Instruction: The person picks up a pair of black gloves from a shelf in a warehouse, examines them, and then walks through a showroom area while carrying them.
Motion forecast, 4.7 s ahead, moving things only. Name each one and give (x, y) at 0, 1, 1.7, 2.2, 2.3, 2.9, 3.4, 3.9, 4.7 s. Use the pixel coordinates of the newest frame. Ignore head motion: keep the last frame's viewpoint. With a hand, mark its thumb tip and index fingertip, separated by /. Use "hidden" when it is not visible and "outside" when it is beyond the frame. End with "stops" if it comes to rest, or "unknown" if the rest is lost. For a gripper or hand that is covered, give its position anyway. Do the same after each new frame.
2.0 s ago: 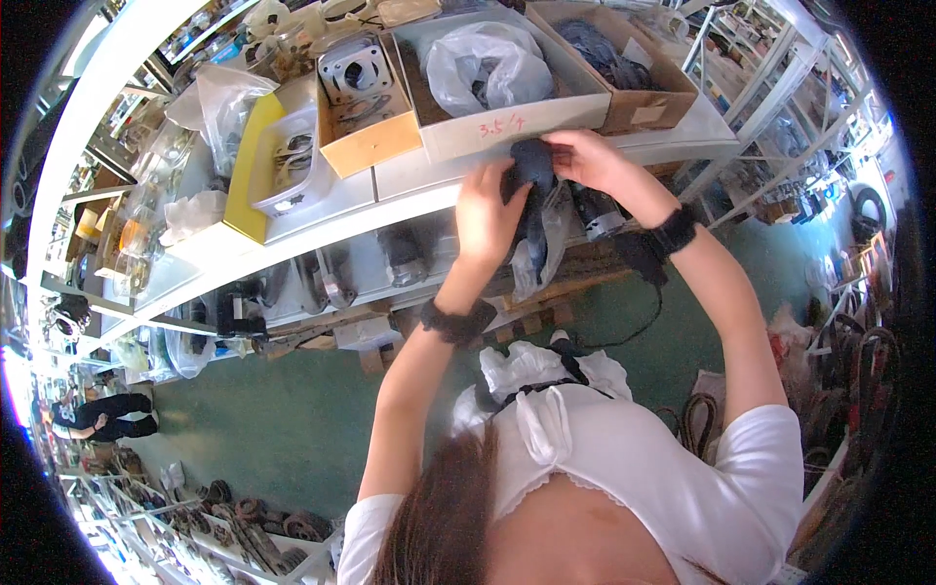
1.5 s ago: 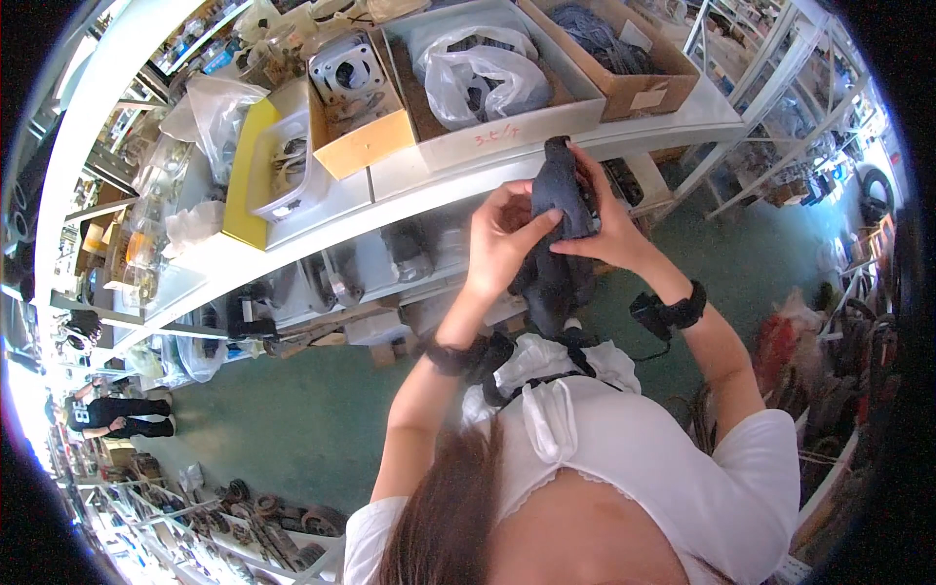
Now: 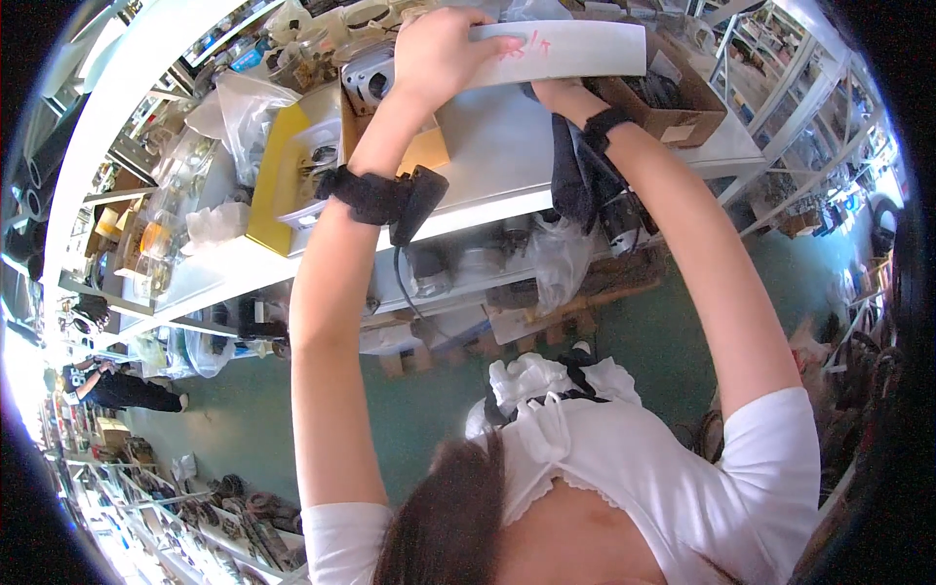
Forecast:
dark cloth: (581, 168) (575, 266) (612, 218) (587, 222) (588, 226) (599, 223) (600, 211) (590, 214) (590, 218)
white box with red writing holding a plastic bag: (544, 44) (520, 88) (512, 100) stops
orange cardboard box of gaskets: (380, 110) (380, 110) (380, 110) (380, 110) (376, 112) (407, 183) (404, 191) (410, 216) (406, 339)
left hand: (520, 51)/(489, 29) (512, 134)/(489, 119) (361, 178)/(341, 161) (371, 192)/(346, 159) (373, 188)/(351, 162) (410, 282)/(392, 260) (353, 233)/(379, 228) (368, 265)/(394, 252) (374, 412)/(396, 396)
right hand: (531, 55)/(530, 36) (590, 250)/(585, 219) (630, 189)/(634, 165) (591, 195)/(593, 169) (590, 196)/(593, 169) (612, 195)/(625, 174) (610, 194)/(620, 170) (605, 198)/(611, 173) (602, 205)/(603, 176)

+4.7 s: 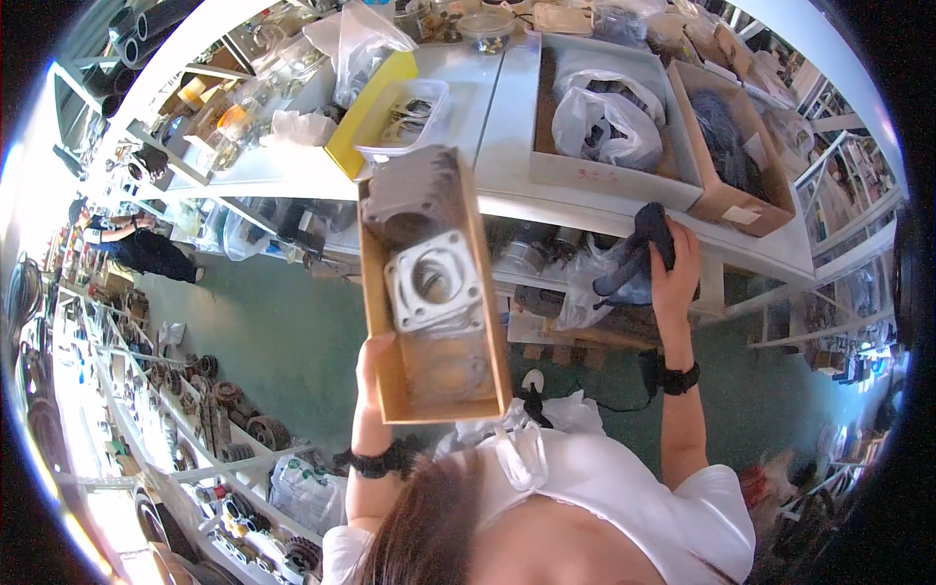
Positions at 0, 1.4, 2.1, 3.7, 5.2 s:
dark cloth: (639, 253) (554, 129) (540, 115) (555, 113) (583, 106)
orange cardboard box of gaskets: (431, 285) (293, 302) (308, 300) (297, 302) (297, 291)
left hand: (374, 339)/(399, 334) (289, 366)/(303, 353) (303, 357)/(315, 337) (298, 363)/(311, 340) (305, 353)/(314, 331)
right hand: (655, 246)/(666, 221) (537, 82)/(541, 82) (538, 90)/(532, 85) (569, 87)/(570, 87) (579, 62)/(582, 61)

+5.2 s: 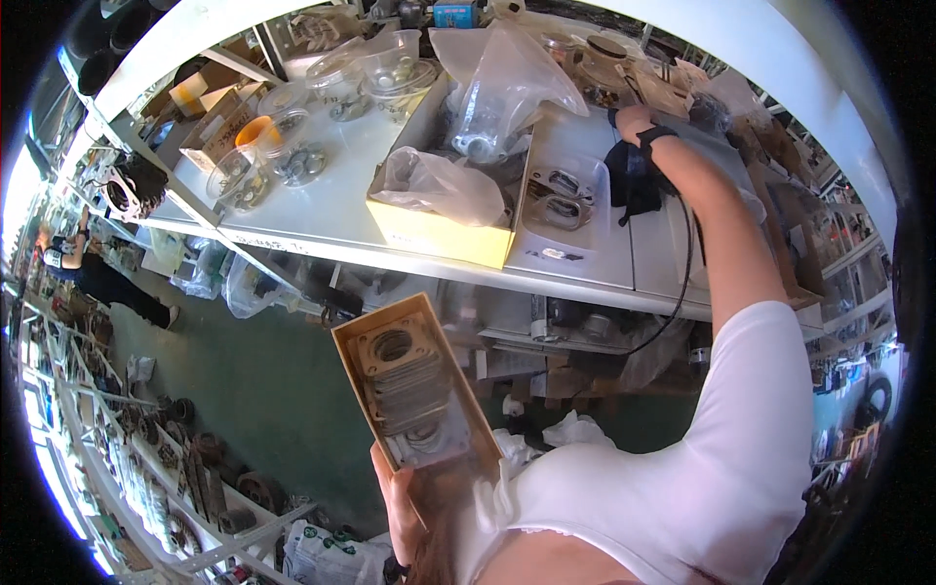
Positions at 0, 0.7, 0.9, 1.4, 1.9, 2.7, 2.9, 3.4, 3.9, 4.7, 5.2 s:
dark cloth: (632, 170) (623, 162) (623, 162) (632, 194) (640, 240) (640, 334) (662, 351) (683, 334) stops
orange cardboard box of gaskets: (414, 407) (424, 410) (415, 411) (420, 409) (424, 420) (470, 428) (477, 392) (652, 294) (652, 259) (635, 260) (659, 257)
left hand: (404, 467)/(396, 432) (413, 473)/(399, 437) (411, 473)/(399, 437) (408, 470)/(402, 430) (399, 470)/(400, 433) (417, 470)/(420, 417) (379, 443)/(407, 437) (572, 276)/(592, 271) (599, 232)/(612, 233) (570, 275)/(562, 255) (590, 336)/(598, 303)
right hand: (635, 126)/(635, 125) (606, 110)/(602, 99) (609, 118)/(600, 99) (624, 171)/(598, 155) (624, 224)/(624, 188) (647, 340)/(644, 312) (668, 351)/(673, 321) (686, 334)/(694, 306) (678, 334)/(689, 308) (688, 334)/(696, 307) (693, 335)/(701, 311)

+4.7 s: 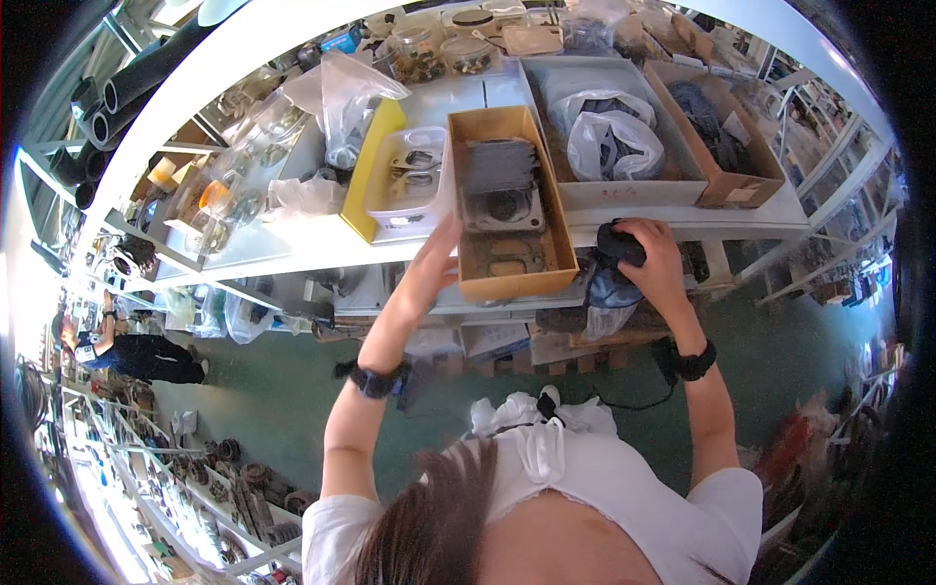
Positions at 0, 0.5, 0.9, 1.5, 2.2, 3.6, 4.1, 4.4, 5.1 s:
dark cloth: (616, 260) (615, 265) (613, 264) (595, 270) (524, 263) (535, 299) (533, 304) (510, 302) (501, 321)
orange cardboard box of gaskets: (506, 202) (511, 190) (504, 131) (499, 137) stops
left hand: (449, 234)/(457, 220) (489, 286)/(475, 251) (481, 189)/(457, 168) (478, 192)/(460, 175) (486, 189)/(469, 177) (486, 292)/(483, 291) (460, 269)/(453, 267) (413, 271)/(413, 273) (368, 349)/(361, 338)
right hand: (625, 264)/(621, 232) (629, 263)/(627, 235) (623, 263)/(622, 231) (612, 251)/(621, 216) (552, 258)/(554, 213) (579, 296)/(581, 258) (597, 299)/(596, 267) (612, 307)/(608, 264) (628, 271)/(618, 250)

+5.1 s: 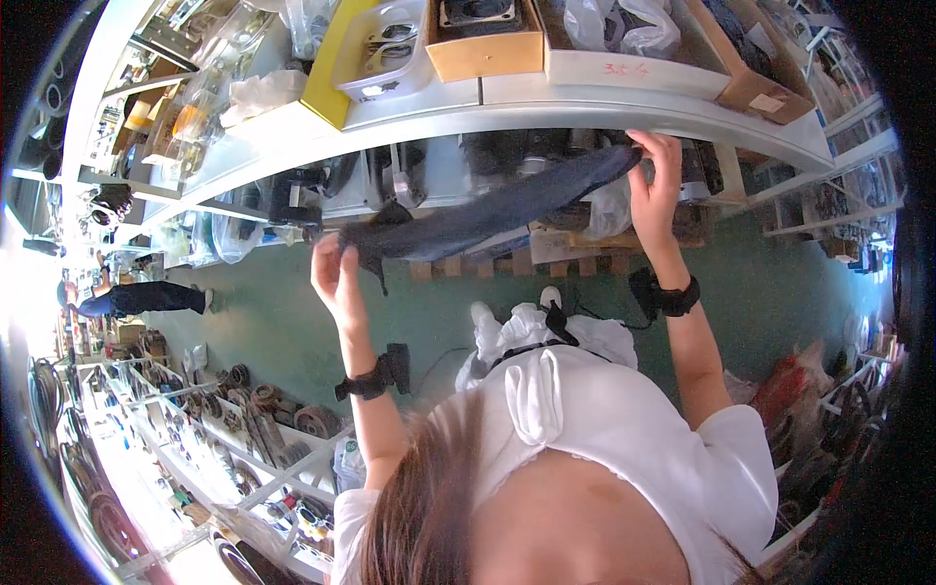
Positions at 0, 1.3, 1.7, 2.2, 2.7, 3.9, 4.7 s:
dark cloth: (494, 212) (604, 187) (656, 159) (641, 162) (640, 129) (564, 127) (488, 152)
left hand: (350, 250)/(341, 240) (570, 203)/(544, 151) (643, 200)/(633, 139) (632, 179)/(633, 153) (627, 165)/(627, 148) (563, 171)/(561, 156) (497, 183)/(493, 171)
right hand: (641, 167)/(630, 140) (664, 166)/(644, 137) (674, 158)/(677, 122) (678, 146)/(681, 126) (649, 130)/(652, 109) (570, 140)/(566, 112) (505, 145)/(482, 127)

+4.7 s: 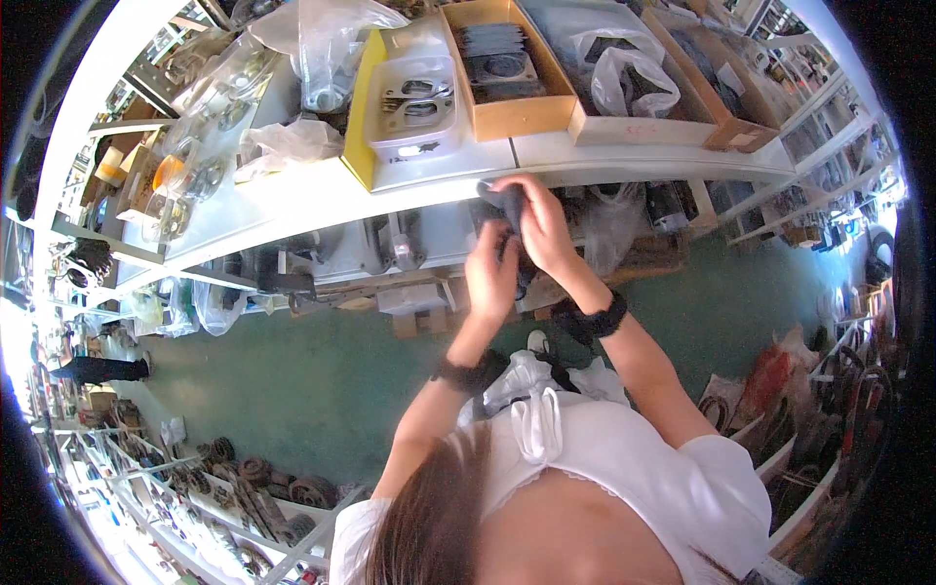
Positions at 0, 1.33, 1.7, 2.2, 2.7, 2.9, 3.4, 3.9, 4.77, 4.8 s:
dark cloth: (505, 212) (562, 203) (531, 213) (400, 212) (480, 207) (452, 205) (446, 204) (404, 192) (521, 158) (516, 154)
left hand: (512, 242)/(508, 230) (557, 237)/(549, 225) (531, 239)/(525, 229) (432, 254)/(425, 246) (489, 248)/(482, 238) (473, 246)/(466, 236) (467, 246)/(460, 237) (440, 244)/(427, 228) (537, 228)/(529, 206) (529, 225)/(521, 203)
right hand: (523, 204)/(503, 188) (577, 197)/(569, 181) (542, 196)/(533, 181) (412, 229)/(403, 213) (489, 202)/(479, 185) (465, 201)/(454, 187) (460, 200)/(446, 187) (411, 218)/(409, 202) (527, 195)/(528, 181) (516, 191)/(518, 175)

